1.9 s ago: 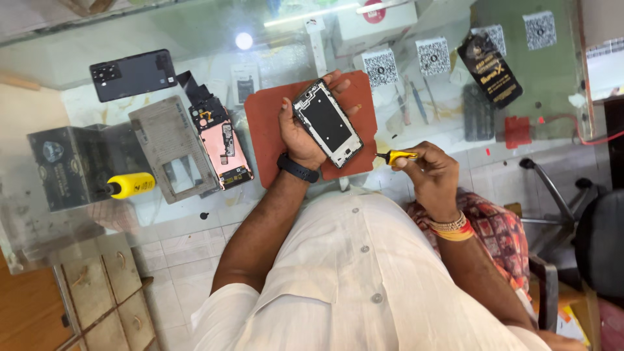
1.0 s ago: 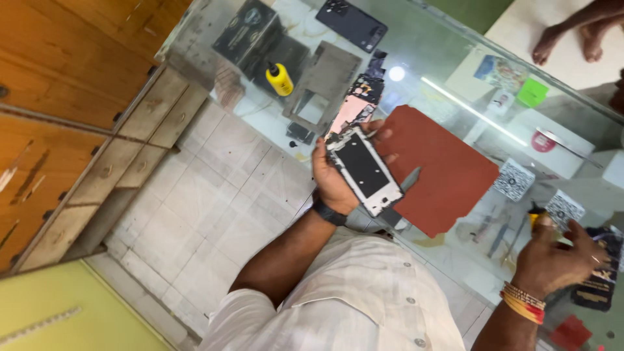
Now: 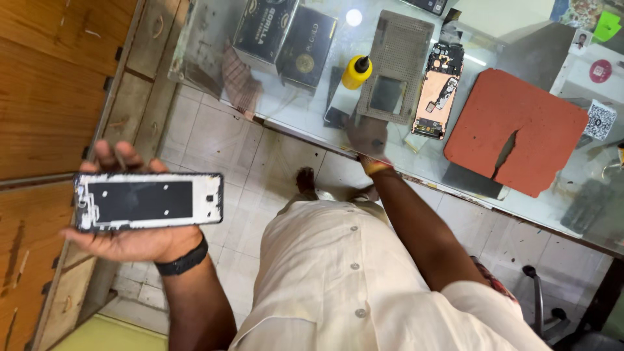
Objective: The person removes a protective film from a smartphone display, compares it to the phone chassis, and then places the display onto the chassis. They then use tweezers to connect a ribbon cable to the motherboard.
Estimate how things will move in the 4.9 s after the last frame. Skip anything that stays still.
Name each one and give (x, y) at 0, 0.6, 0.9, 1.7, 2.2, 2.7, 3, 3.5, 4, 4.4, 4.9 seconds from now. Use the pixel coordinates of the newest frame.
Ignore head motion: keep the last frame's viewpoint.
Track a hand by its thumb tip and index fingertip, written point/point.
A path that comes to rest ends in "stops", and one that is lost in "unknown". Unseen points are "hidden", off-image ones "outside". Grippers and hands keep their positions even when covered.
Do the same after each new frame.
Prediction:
black and silver phone chassis: (148, 201) (107, 235) (111, 222) (148, 188) (225, 149) (461, 143) (495, 131) (502, 128) (500, 126) stops
replacement phone display panel: hidden hidden hidden (356, 169) (411, 251) (523, 257) (580, 208) (582, 181) (601, 200) (600, 199) (594, 198)
left hand: (61, 229)/(97, 176) (19, 273)/(45, 218) (19, 254)/(51, 201) (62, 203)/(108, 156) (174, 141)/(233, 100) (479, 100)/(528, 114) (526, 87)/(565, 100) (540, 78)/(577, 101) (543, 74)/(571, 99) (542, 47)/(556, 93) (581, 51)/(527, 82)
right hand: (336, 113)/(358, 103) (311, 93)/(360, 73) (320, 83)/(366, 66) (354, 159)/(361, 147) (414, 247)/(422, 239) (535, 256)/(545, 249) (595, 208)/(595, 195) (604, 191)/(604, 177) (618, 212)/outside (620, 210)/outside (612, 208)/(617, 193)

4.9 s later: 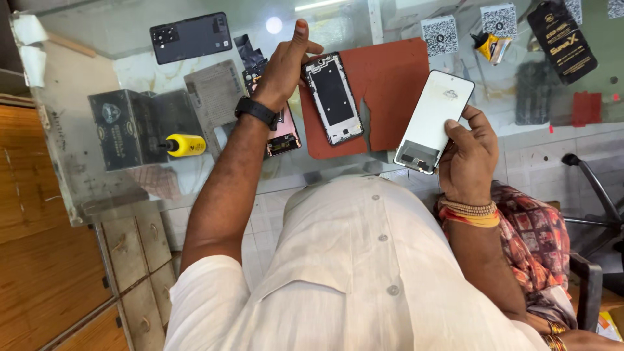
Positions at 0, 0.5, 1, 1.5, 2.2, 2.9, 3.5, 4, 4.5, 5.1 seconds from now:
replacement phone display panel: (435, 121) (432, 125) (415, 110) (448, 93) (379, 101) (367, 111) (365, 105) (366, 112) (370, 114) (370, 115)
left hand: (298, 24)/(322, 51) (330, 43)/(312, 29) (389, 114)/(396, 105) (405, 108)/(409, 98) (382, 118)/(385, 111) (370, 114)/(378, 109) (366, 109)/(371, 100) (366, 113)/(369, 108) (372, 115)/(375, 109) (371, 117)/(370, 112)
right hand: (453, 123)/(453, 104) (449, 123)/(451, 107) (431, 109)/(433, 94) (471, 100)/(469, 82) (408, 124)/(404, 108) (398, 93)/(404, 94) (391, 102)/(392, 95) (393, 100)/(398, 99) (404, 101)/(417, 109) (391, 107)/(397, 111)

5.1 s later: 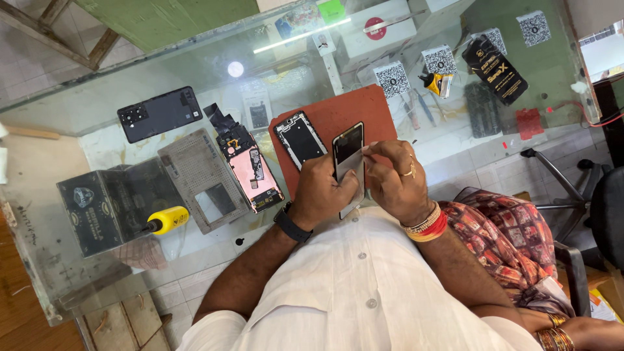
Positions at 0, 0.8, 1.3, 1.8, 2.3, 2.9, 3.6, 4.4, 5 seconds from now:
replacement phone display panel: (349, 170) (349, 174) (351, 170) (364, 163) (368, 168) (367, 172) (374, 176) (372, 183) (376, 170)
left hand: (350, 170)/(348, 165) (349, 172)/(349, 167) (351, 168)/(357, 159) (362, 166)/(364, 153) (366, 171)/(371, 153) (369, 172)/(371, 157) (373, 175)/(378, 161) (372, 180)/(381, 168) (372, 172)/(379, 154)
right hand: (367, 159)/(373, 166) (373, 165)/(373, 165) (369, 157)/(387, 148) (384, 153)/(405, 145) (375, 156)/(389, 165) (372, 158)/(389, 170) (378, 160)/(391, 172) (374, 163)/(393, 176) (376, 159)/(391, 171)

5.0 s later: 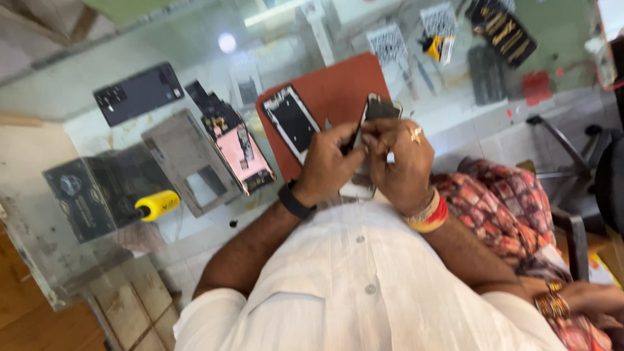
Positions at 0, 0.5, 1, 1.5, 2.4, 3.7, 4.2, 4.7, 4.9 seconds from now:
replacement phone display panel: (369, 146) (367, 146) (367, 144) (363, 146) (343, 129) (439, 129) (403, 131) (416, 151) (406, 130)
clear protective film: hidden hidden hidden (365, 150) (381, 181) hidden hidden hidden hidden
left hand: (365, 149)/(372, 129) (361, 146)/(370, 128) (363, 145)/(368, 134) (359, 143)/(368, 127) (323, 111)/(358, 106) (437, 129)/(444, 111) (394, 136)/(394, 124) (394, 148)/(402, 138) (404, 139)/(408, 137)
right hand: (368, 135)/(384, 148) (362, 129)/(377, 141) (374, 140)/(374, 138) (366, 136)/(374, 129) (406, 172)/(403, 178) (471, 91)/(461, 77) (428, 93)/(427, 90) (452, 87)/(414, 111) (427, 110)/(400, 117)

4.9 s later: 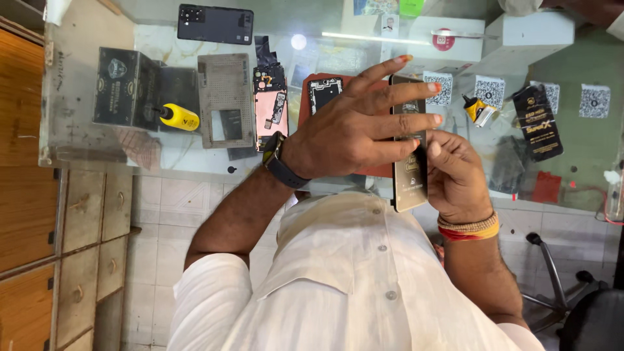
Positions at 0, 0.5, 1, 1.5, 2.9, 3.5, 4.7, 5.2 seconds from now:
black and silver phone chassis: (327, 96) (327, 96) (327, 96) (327, 96) (327, 96) (331, 115) (335, 109) (333, 114)
replacement phone display panel: (409, 146) (399, 117) (392, 118) (399, 83) (384, 80) (388, 81) (399, 76) (400, 82)
left hand: (403, 146)/(408, 145) (345, 110)/(348, 87) (315, 110)/(327, 100) (268, 122)/(287, 109) (252, 100)/(298, 106) (267, 103)/(310, 110) (299, 107)/(325, 99) (312, 117)/(325, 101)
right hand: (435, 142)/(411, 141) (414, 127)/(407, 125) (406, 126)/(400, 123) (407, 88)/(395, 93) (395, 84)/(377, 85) (398, 87)/(384, 89) (411, 79)/(398, 89) (413, 85)/(399, 95)

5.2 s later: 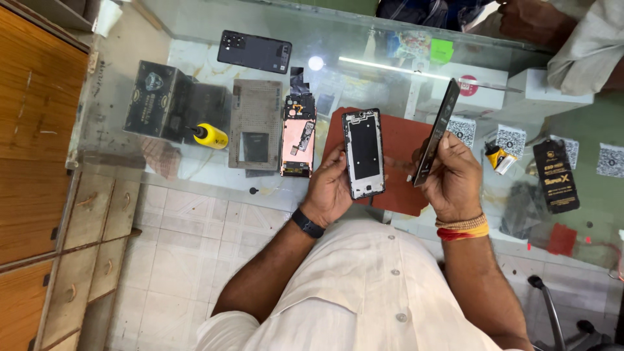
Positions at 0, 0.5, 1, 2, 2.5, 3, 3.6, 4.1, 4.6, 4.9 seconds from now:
black and silver phone chassis: (364, 153) (359, 151) (356, 145) (344, 136) (362, 148) (386, 124) (385, 121) (391, 130) (396, 145) (394, 149)
replacement phone display panel: (436, 133) (443, 137) (463, 152) (468, 161) (481, 177) (491, 177) (478, 198) (465, 190) (445, 181) (438, 179)
left hand: (343, 154)/(357, 140) (338, 150)/(360, 127) (335, 153)/(357, 127) (319, 151)/(348, 113) (332, 159)/(361, 120) (356, 128)/(396, 98) (354, 106)/(411, 100) (365, 113)/(411, 115) (374, 131)/(411, 105) (375, 131)/(408, 101)
right hand: (448, 136)/(433, 145) (454, 137)/(440, 142) (483, 150)/(428, 143) (504, 164)/(432, 149) (505, 187)/(455, 163) (495, 181)/(477, 163) (478, 202)/(474, 186) (466, 202)/(471, 184) (452, 194)/(465, 169) (447, 190)/(459, 165)

